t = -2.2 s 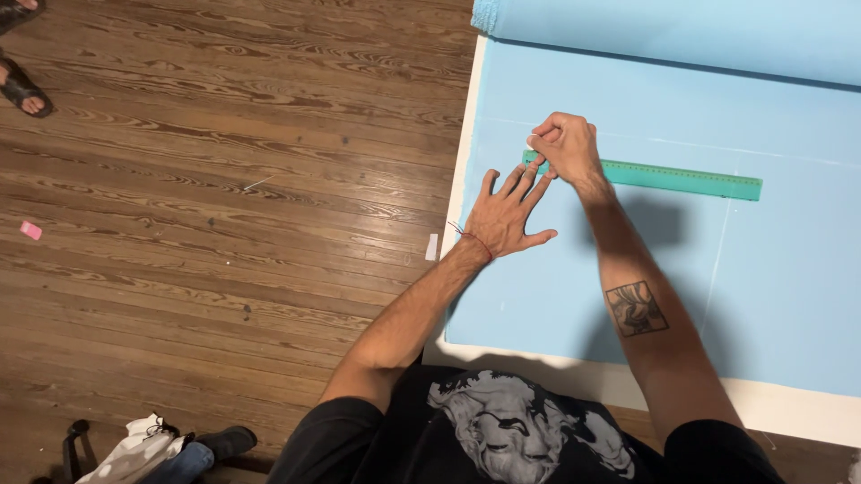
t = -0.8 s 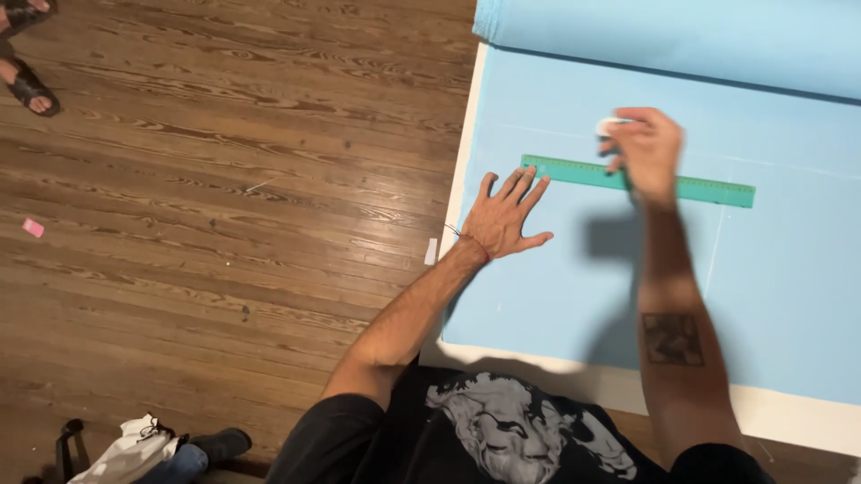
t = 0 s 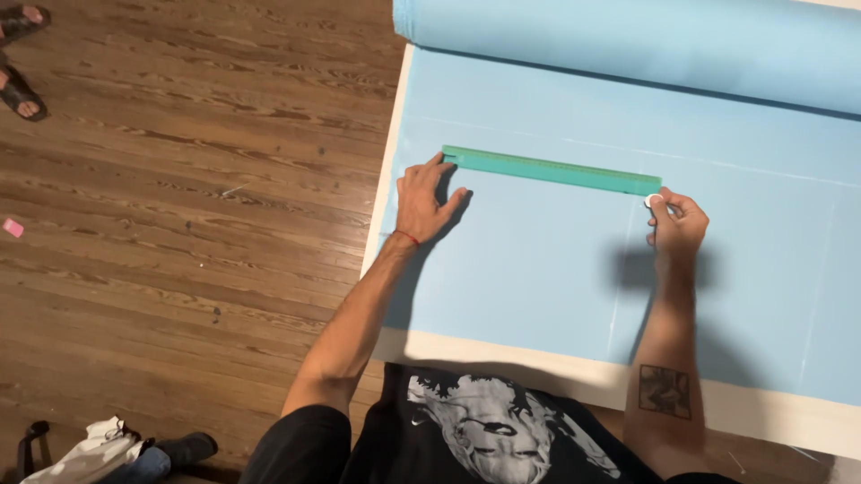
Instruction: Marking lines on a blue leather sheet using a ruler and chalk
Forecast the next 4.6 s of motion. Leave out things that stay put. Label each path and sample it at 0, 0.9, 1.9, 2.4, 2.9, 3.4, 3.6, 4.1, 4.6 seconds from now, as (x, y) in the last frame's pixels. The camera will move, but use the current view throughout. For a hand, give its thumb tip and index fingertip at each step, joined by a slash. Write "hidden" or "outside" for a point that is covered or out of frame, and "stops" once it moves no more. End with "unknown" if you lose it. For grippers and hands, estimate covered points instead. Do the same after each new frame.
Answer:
green plastic ruler: (552, 171) (437, 240) (435, 252) (431, 239) (420, 229) (423, 227) stops
white tailor's chalk: (654, 200) (456, 345) (461, 374) (444, 342) (449, 353) stops
left hand: (465, 191)/(453, 165) (476, 204)/(479, 198) (468, 408)/(478, 412) (437, 264)/(440, 206) (420, 277)/(429, 196) (422, 276)/(433, 196) (423, 275)/(434, 195) (424, 266)/(437, 199) (421, 277)/(436, 203)
right hand: (654, 197)/(655, 198) (456, 342)/(447, 339) (452, 351)/(447, 349) (442, 354)/(442, 351) (446, 354)/(448, 349) stops

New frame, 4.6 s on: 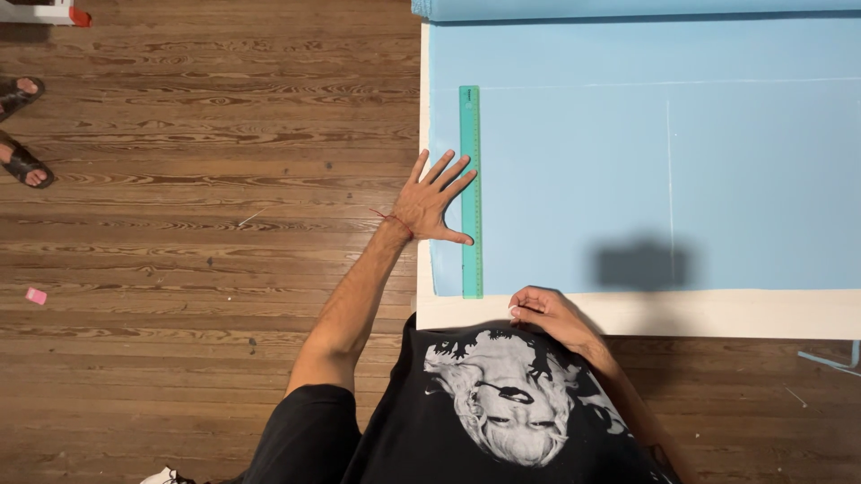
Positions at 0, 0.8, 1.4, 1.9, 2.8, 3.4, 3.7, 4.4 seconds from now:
white tailor's chalk: (514, 311) (513, 310) (513, 310) (514, 311) (560, 170) (487, 86) (485, 94) (490, 244)
right hand: (511, 311)/(511, 308) (512, 311)/(511, 308) (511, 311)/(511, 308) (512, 310)/(511, 307) (559, 170)/(566, 165) (487, 84)/(488, 86) (485, 90)/(485, 92) (490, 248)/(496, 258)

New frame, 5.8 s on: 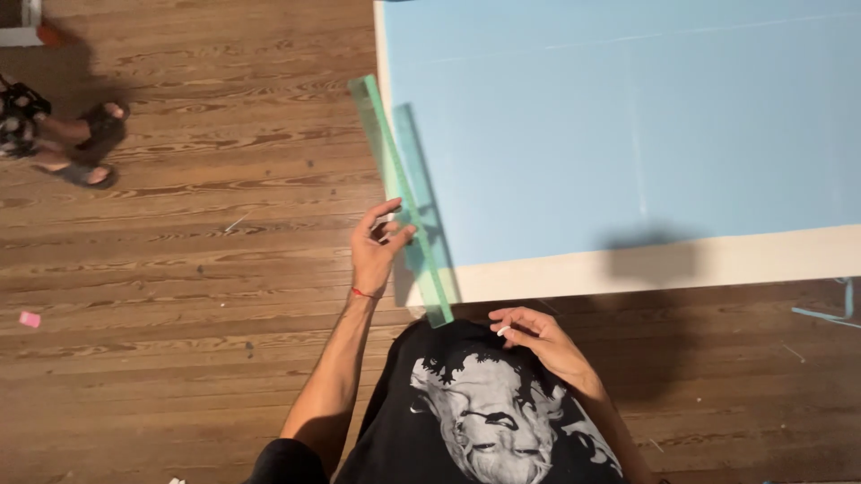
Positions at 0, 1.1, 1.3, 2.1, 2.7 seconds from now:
green plastic ruler: (402, 200) outside outside (853, 187) (704, 272)
white tailor's chalk: (503, 331) (858, 380) outside outside (778, 323)
left hand: (416, 231)/(400, 204) (650, 118)/(632, 78) (673, 106)/(648, 65) (809, 343)/(806, 341) (751, 345)/(723, 352)
right hand: (502, 333)/(502, 332) (855, 379)/(844, 372) outside outside (780, 323)/(777, 325)

